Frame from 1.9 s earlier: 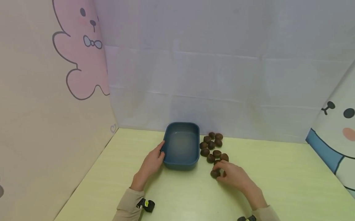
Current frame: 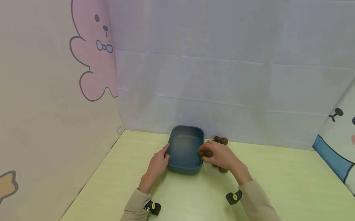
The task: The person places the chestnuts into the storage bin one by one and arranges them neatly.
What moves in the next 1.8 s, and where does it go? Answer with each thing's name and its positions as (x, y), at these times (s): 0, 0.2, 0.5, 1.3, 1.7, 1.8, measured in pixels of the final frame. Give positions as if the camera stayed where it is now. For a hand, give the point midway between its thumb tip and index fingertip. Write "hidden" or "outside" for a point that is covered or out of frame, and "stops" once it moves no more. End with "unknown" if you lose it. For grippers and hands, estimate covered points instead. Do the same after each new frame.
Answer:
brown chestnut: (202, 153) (199, 150) (191, 145) (185, 133) (180, 131) (180, 131)
right hand: (201, 155) (197, 152) (190, 147) (181, 138) (176, 136) (176, 136)

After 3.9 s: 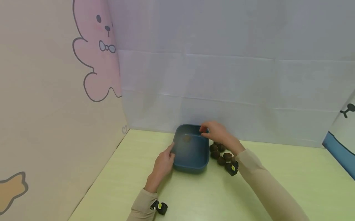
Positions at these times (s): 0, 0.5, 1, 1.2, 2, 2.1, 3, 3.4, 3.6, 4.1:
right hand: (200, 134) (210, 141) (217, 149) (219, 151) (226, 159) (228, 160) (229, 167) (229, 169) (230, 170) (229, 167)

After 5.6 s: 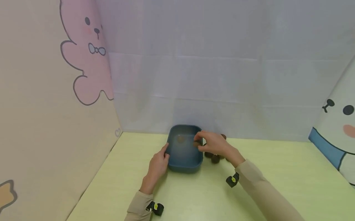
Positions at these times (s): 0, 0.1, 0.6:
brown chestnut: (197, 144) (195, 141) (188, 137)
right hand: (195, 145) (193, 144) (187, 138)

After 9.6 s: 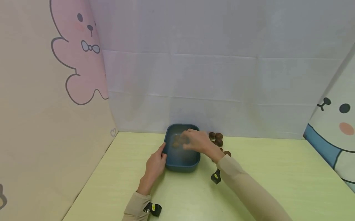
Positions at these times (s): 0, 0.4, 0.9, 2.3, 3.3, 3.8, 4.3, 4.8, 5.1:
brown chestnut: (184, 140) (178, 139) (174, 143) (176, 149) stops
right hand: (181, 141) (176, 142) (174, 146) (189, 137) (214, 141) (213, 143) (203, 142) (203, 146) (204, 147)

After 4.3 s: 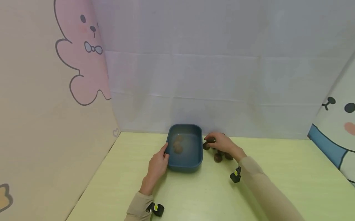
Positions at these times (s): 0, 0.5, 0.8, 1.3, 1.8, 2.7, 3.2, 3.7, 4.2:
brown chestnut: (206, 146) (206, 146) (207, 148) (206, 141) (196, 140) (179, 148) (177, 153) (178, 157) (178, 157)
right hand: (205, 142) (205, 146) (206, 147) (206, 142) (192, 142) (176, 152) (176, 156) (186, 144) (207, 147)

